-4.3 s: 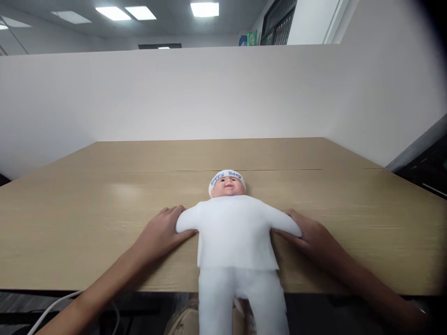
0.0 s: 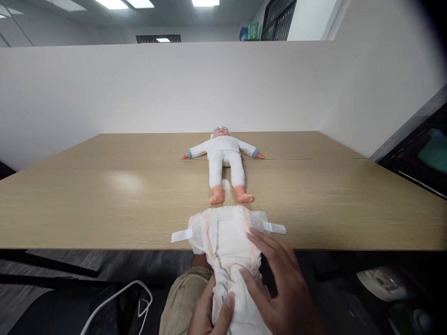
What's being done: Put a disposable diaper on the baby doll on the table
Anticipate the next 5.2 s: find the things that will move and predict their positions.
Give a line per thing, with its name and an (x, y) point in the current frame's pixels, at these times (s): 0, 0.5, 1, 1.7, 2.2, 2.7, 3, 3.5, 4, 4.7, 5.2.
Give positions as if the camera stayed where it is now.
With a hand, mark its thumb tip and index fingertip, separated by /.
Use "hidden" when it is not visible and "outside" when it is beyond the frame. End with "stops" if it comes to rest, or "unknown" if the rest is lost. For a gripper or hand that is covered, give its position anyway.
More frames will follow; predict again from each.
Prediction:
baby doll in white outfit: (225, 154) (225, 154) (225, 154) (217, 138) (217, 137) (218, 142) (219, 148) (220, 152) (221, 165) stops
white disposable diaper: (232, 265) (232, 256) (228, 253) (225, 217) (224, 196) (222, 174) (222, 174) (222, 174) (222, 174) (223, 168) (221, 151)
left hand: (231, 291)/(231, 269) (198, 220)/(202, 214) (218, 189)/(240, 185) (233, 152)/(242, 142) (230, 142)/(234, 130) (228, 158)/(234, 146) (218, 176)/(224, 165) (192, 190)/(215, 182) (210, 189)/(215, 181) (219, 177)/(214, 174) unknown
right hand: (246, 267)/(248, 239) (217, 239)/(215, 213) (218, 242)/(214, 213) (214, 199)/(210, 184) unknown

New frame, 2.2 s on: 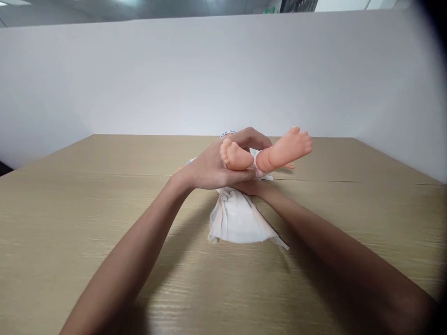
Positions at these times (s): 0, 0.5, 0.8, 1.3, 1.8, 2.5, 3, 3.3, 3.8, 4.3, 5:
baby doll in white outfit: (236, 157) (236, 165) (237, 173) (236, 173) (238, 194) stops
white disposable diaper: (243, 254) (242, 221) (242, 221) (242, 221) (242, 221) (243, 208) (237, 172) (236, 175) (238, 196) (242, 206) (243, 208)
left hand: (263, 176)/(272, 152) (256, 200)/(267, 177) (236, 229)/(246, 206) (194, 231)/(228, 223) (221, 238)/(228, 220) (236, 220)/(227, 211) unknown

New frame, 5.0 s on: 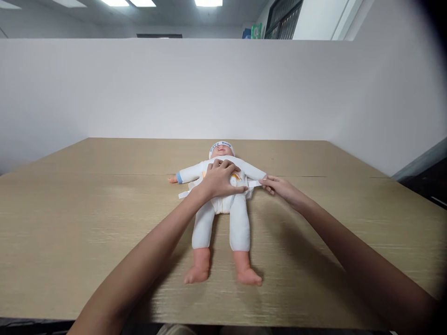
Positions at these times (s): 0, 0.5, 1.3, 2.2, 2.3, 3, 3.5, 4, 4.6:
left hand: (247, 189)/(240, 172) (233, 185)/(235, 162) (189, 192)/(180, 197) (211, 168)/(205, 179) (211, 164)/(207, 177) (204, 170)/(201, 171) (218, 210)/(209, 213) (217, 209)/(214, 211) (215, 211)/(208, 208)
right hand: (255, 178)/(265, 187) (231, 178)/(231, 174) (205, 178)/(215, 177) (202, 179)/(214, 180) (206, 173)/(216, 180) (226, 174)/(224, 174) (230, 218)/(232, 216) (228, 221)/(226, 212) (225, 216)/(228, 214)

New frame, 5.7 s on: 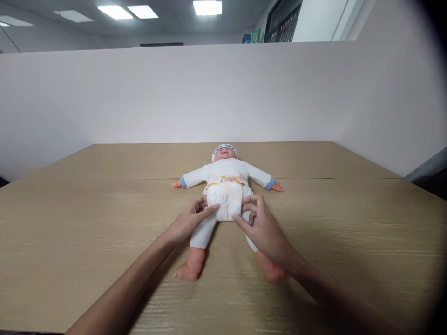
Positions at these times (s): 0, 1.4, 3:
white disposable diaper: (227, 199) (227, 196) outside
left hand: (219, 205)/(220, 202) (202, 181)/(195, 170) unknown
right hand: (236, 214)/(245, 205) (258, 182)/(262, 168) outside

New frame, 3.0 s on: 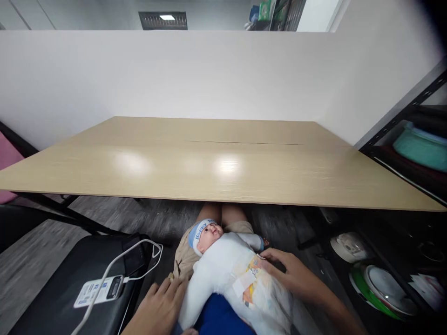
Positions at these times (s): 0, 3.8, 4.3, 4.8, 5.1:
baby doll in white outfit: (237, 276) (220, 272) (218, 275) (229, 279) (248, 243)
white disposable diaper: (260, 293) (232, 210) (232, 210) hidden hidden
left hand: (194, 326)/(194, 281) (280, 304)/(279, 296) (256, 309)/(260, 290) (192, 276)/(185, 251) (203, 217)/(203, 202)

